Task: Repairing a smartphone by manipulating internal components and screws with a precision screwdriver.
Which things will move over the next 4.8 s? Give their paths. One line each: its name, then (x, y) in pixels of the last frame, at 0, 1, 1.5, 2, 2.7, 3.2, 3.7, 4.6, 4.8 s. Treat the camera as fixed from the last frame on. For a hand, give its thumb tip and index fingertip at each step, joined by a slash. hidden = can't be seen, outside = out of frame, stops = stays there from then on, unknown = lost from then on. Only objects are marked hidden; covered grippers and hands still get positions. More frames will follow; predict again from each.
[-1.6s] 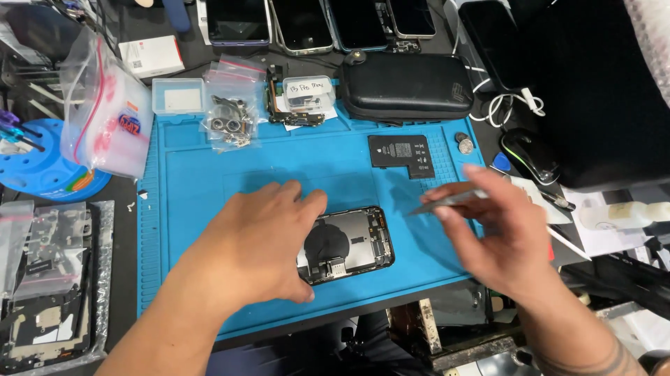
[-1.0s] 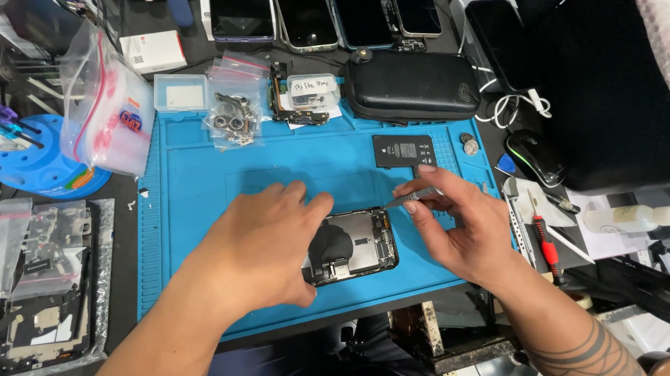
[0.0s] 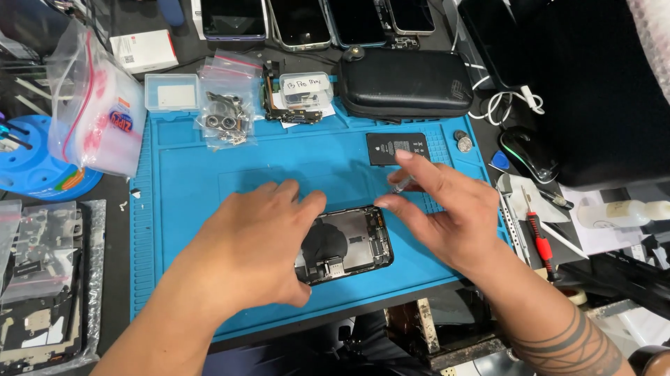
silver precision screwdriver: (402, 185) (401, 187) (401, 188) (406, 192) (404, 190) (410, 194) (405, 192) (413, 190) (508, 167)
right hand: (380, 202)/(403, 157) (403, 192)/(403, 159) (393, 200)/(404, 160) (400, 200)/(413, 166) (399, 199)/(407, 165) (416, 197)/(427, 167) (406, 198)/(412, 168) (416, 192)/(426, 160) (503, 172)/(541, 128)

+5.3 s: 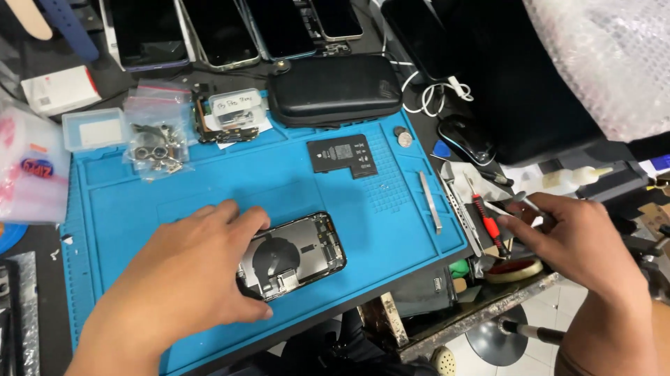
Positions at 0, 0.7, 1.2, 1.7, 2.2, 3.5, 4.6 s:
silver precision screwdriver: (513, 203) (485, 172) (479, 189) (437, 228) (420, 207) (369, 207) (363, 193)
left hand: (264, 319)/(256, 238) (272, 313)/(260, 236) (272, 311)/(257, 241) (270, 312)/(257, 241) (270, 312)/(255, 245) (309, 234)/(313, 251) (265, 232)/(271, 233)
right hand: (508, 223)/(513, 217) (475, 184)/(473, 184) (468, 188)/(477, 194) (424, 234)/(436, 248) (408, 219)/(429, 237) (363, 216)/(370, 203) (360, 203)/(377, 164)

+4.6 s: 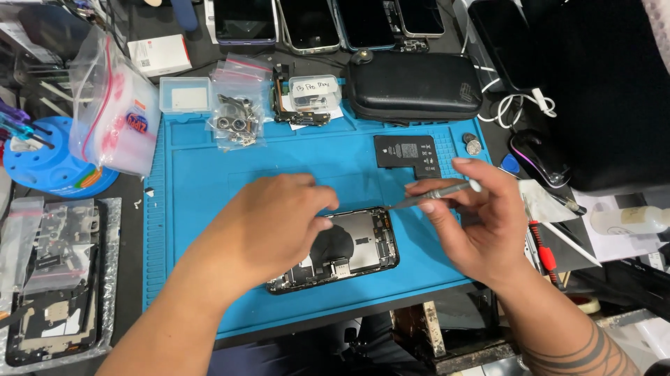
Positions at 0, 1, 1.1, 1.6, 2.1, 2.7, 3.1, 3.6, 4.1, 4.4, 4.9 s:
silver precision screwdriver: (434, 194) (421, 198) (428, 198) (592, 177) (588, 185) (454, 244) (431, 250) (426, 259) (422, 266) stops
left hand: (324, 217)/(327, 219) (287, 203)/(285, 222) (286, 206)/(282, 224) (341, 189)/(342, 203) (436, 176)/(424, 191) (310, 289)/(313, 198) (293, 295)/(312, 226) stops
right hand: (429, 204)/(457, 167) (415, 208)/(436, 174) (422, 209)/(445, 170) (583, 171)/(662, 141) (576, 183)/(657, 151) (447, 259)/(473, 224) (430, 266)/(445, 228) (426, 273)/(437, 239) (410, 286)/(434, 258) (431, 282)/(428, 265) (420, 286)/(430, 265)

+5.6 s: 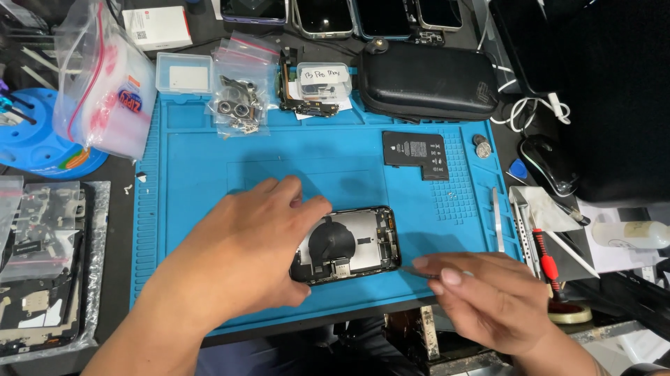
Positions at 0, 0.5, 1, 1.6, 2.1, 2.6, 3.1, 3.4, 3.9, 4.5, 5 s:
silver precision screwdriver: (431, 275) (429, 270) (445, 265) (434, 268) (429, 274) (446, 271) (491, 241) (465, 253) (441, 237) (437, 246) (425, 253)
left hand: (293, 294)/(313, 225) (294, 293)/(313, 224) (292, 292)/(315, 223) (295, 294)/(318, 217) (291, 292)/(314, 223) (293, 293)/(316, 223) (368, 284)/(363, 230) (392, 263)/(365, 268) (281, 229)/(301, 232) (287, 227)/(305, 232) (325, 218)/(298, 234)
right hand: (436, 285)/(444, 271) (436, 281)/(448, 263) (453, 275)/(478, 253) (437, 280)/(452, 257) (431, 289)/(447, 272) (451, 280)/(477, 263) (485, 246)/(538, 222) (458, 261)/(512, 239) (441, 244)/(469, 213) (440, 258)/(462, 226) (430, 261)/(432, 240)

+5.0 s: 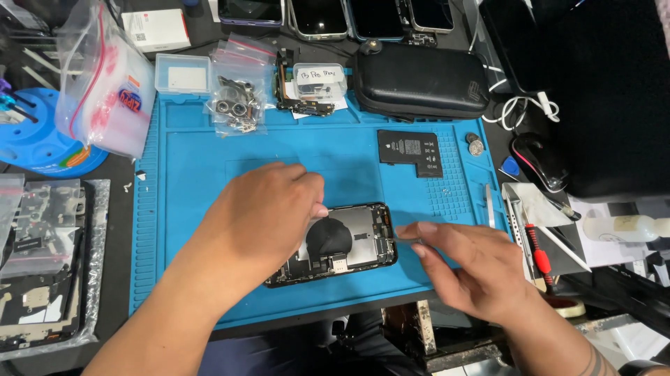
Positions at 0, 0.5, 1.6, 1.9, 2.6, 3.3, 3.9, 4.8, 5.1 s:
silver precision screwdriver: (417, 240) (417, 240) (419, 236) (417, 236) (420, 237) (425, 247) (413, 268) (402, 271) (402, 275)
left hand: (320, 210)/(294, 225) (283, 215)/(306, 219) (282, 215)/(305, 221) (277, 216)/(298, 225) (284, 214)/(320, 211) (366, 251)/(342, 255) (319, 202)/(313, 226) (312, 198)/(306, 219) (313, 198)/(303, 219)
right hand: (421, 248)/(423, 227) (406, 260)/(429, 223) (408, 249)/(433, 219) (423, 247)/(430, 220) (421, 248)/(434, 215) (425, 261)/(478, 234) (415, 276)/(426, 252) (410, 283)/(409, 264) (411, 300)/(411, 278)

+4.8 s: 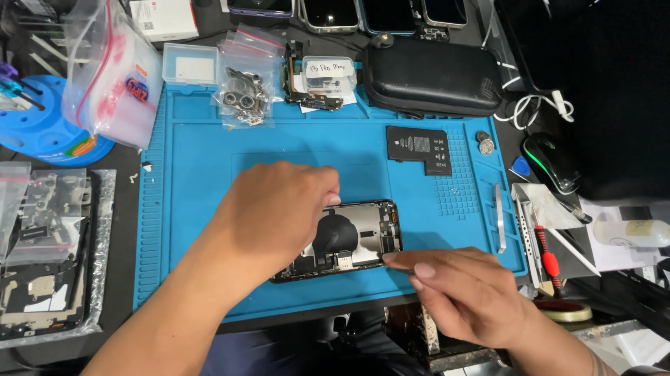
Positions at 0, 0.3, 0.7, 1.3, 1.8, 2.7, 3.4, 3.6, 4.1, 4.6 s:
silver precision screwdriver: (410, 272) (411, 275) (411, 275) (414, 271) (418, 268) (417, 273) (424, 268) (432, 259) (436, 266) (407, 273)
left hand: (319, 194)/(312, 216) (320, 194)/(310, 215) (322, 195)/(310, 216) (318, 194)/(309, 215) (310, 200)/(310, 213) (317, 203)/(303, 229) (324, 212)/(320, 233) (334, 233)/(359, 237) (363, 245)/(369, 266) (310, 185)/(325, 198)
right hand: (418, 284)/(418, 264) (419, 301)/(421, 279) (395, 296)/(429, 270) (419, 293)/(427, 259) (426, 277)/(434, 248) (427, 285)/(428, 267) (426, 275)/(444, 256) (432, 270)/(463, 244) (439, 272)/(485, 265) (407, 286)/(436, 255)

